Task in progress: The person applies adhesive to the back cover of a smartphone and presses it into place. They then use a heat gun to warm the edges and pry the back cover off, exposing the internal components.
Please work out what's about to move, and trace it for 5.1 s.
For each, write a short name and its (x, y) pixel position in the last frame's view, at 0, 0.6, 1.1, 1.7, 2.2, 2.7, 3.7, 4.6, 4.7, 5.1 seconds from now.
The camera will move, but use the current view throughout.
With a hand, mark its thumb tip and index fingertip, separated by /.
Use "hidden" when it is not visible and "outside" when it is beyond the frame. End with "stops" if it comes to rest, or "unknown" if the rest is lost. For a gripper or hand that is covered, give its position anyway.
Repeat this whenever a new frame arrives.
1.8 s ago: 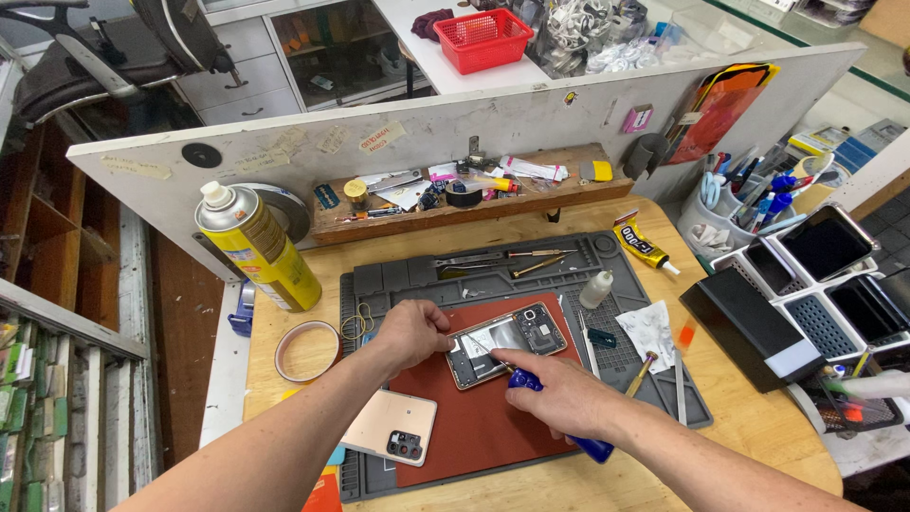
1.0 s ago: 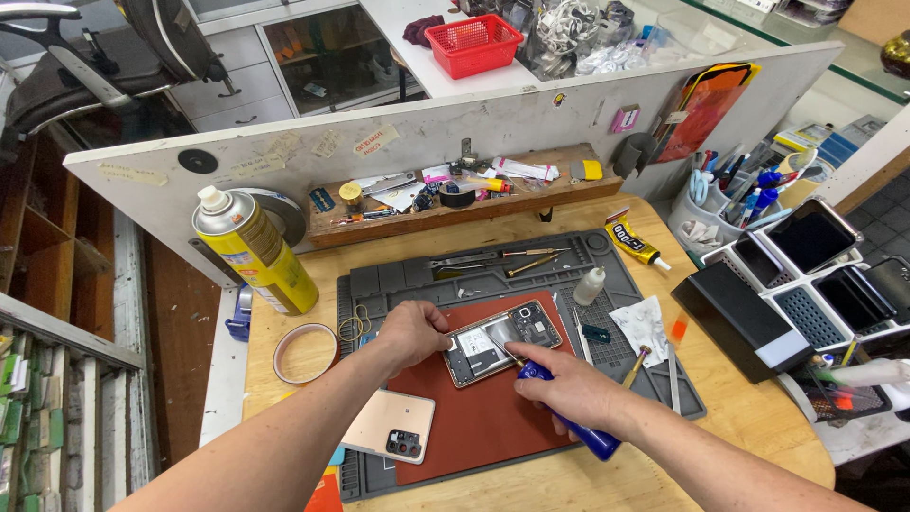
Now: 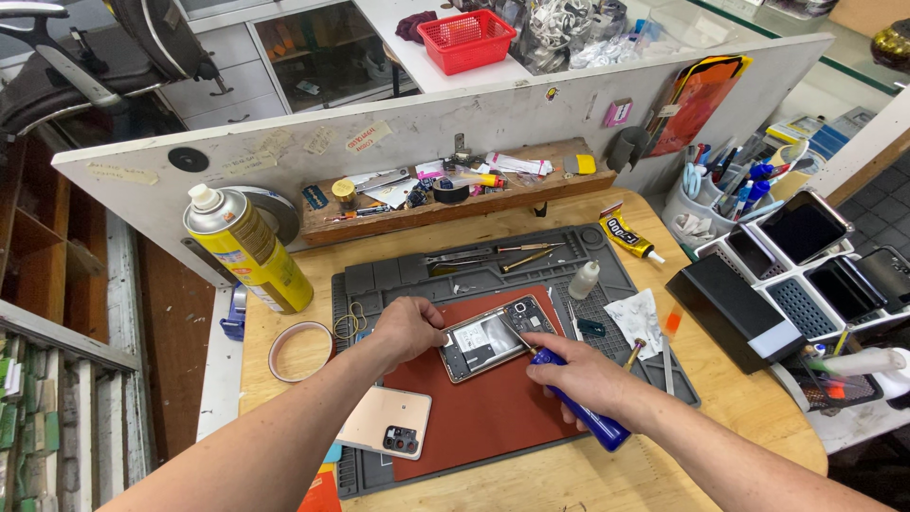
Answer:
opened smartphone with exposed internals: (496, 338) (494, 339) (504, 334) (507, 333) (500, 334) (501, 335) (494, 348) (513, 352) (513, 352) (503, 344)
blue electric rotary tool: (579, 400) (593, 386) (613, 371) (624, 374) (668, 320) (698, 322) stops
brass precision screwdriver: (631, 357) (631, 357) (631, 357) (631, 357) (631, 357) (631, 357) (609, 317) (542, 303) stops
left hand: (444, 340)/(437, 331) (442, 339)/(438, 325) (502, 376)/(500, 317) (500, 377)/(498, 313) (481, 378)/(478, 323) (478, 379)/(475, 328) (466, 395)/(467, 338) (525, 308)/(511, 293) (524, 316)/(507, 297) (493, 372)/(476, 335)
right hand: (531, 372)/(528, 337) (544, 359)/(536, 331) (556, 349)/(543, 328) (564, 348)/(556, 324) (639, 322)/(668, 280) (626, 326)/(637, 312) (579, 330)/(595, 307) (515, 311)/(505, 306) (517, 310)/(508, 304) (537, 287)/(538, 271)

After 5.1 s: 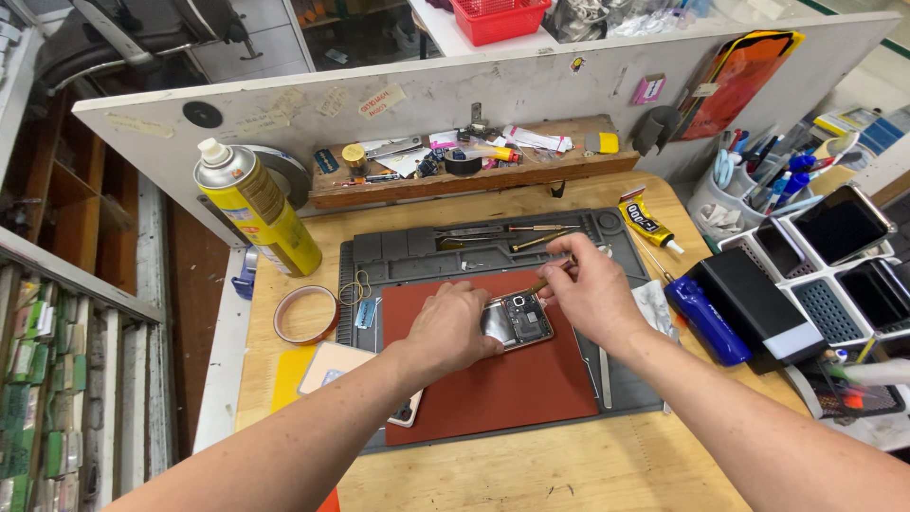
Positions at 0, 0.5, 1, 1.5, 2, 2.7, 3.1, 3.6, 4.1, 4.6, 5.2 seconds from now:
opened smartphone with exposed internals: (508, 324) (511, 325) (507, 326) (487, 335) (487, 335) (487, 335) (487, 335) (487, 335) (487, 335) (510, 327) (492, 276)
brass precision screwdriver: (547, 280) (530, 276) (524, 280) hidden hidden hidden hidden (572, 314) stops
thin clear plastic strip: hidden hidden hidden hidden hidden hidden hidden hidden (517, 281) (565, 300) (534, 314)
left hand: (495, 352)/(482, 314) (500, 360)/(491, 318) (499, 363)/(490, 322) (470, 279)/(470, 269) (470, 280)/(465, 273) (423, 277)/(425, 272) (420, 278)/(420, 269) (425, 286)/(423, 280) (506, 272)/(507, 278) (517, 371)/(496, 309) (501, 324)/(478, 253)
right hand: (547, 270)/(549, 254) (536, 273)/(534, 260) (538, 275)/(530, 263) (512, 278)/(522, 280) (511, 276)/(521, 276) (517, 275)/(523, 273) (517, 275)/(525, 275) (577, 275)/(579, 274) (536, 289)/(532, 287) (567, 286)/(562, 285) (541, 258)/(538, 255)

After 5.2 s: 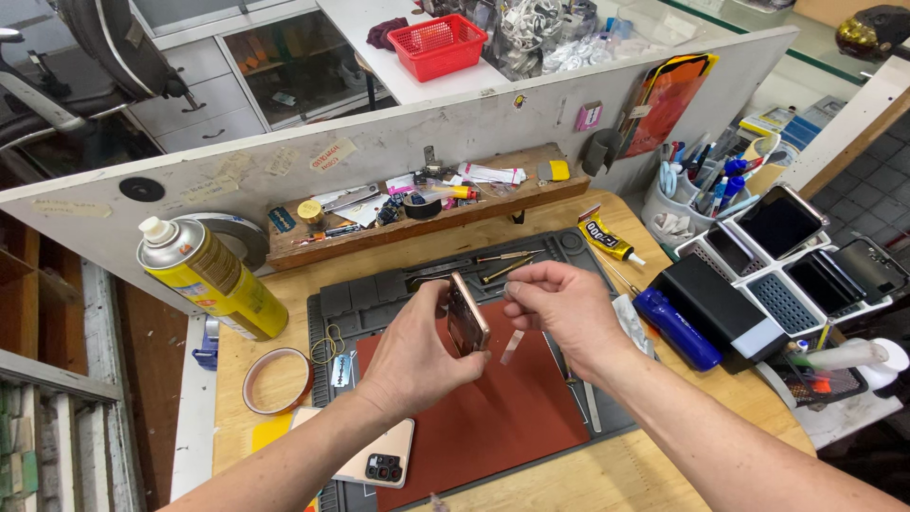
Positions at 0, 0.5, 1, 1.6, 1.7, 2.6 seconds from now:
opened smartphone with exposed internals: (466, 316) (470, 317) (449, 318) (455, 309) stops
left hand: (482, 358)/(450, 288) (485, 357)/(456, 291) (443, 278)/(453, 314) (440, 300)/(446, 302) (435, 297)/(443, 300) (427, 297)/(438, 296)
right hand: (513, 285)/(510, 282) (515, 287)/(508, 283) (507, 303)/(503, 300) (509, 276)/(508, 274) (502, 275)/(500, 276) (484, 287)/(484, 293)

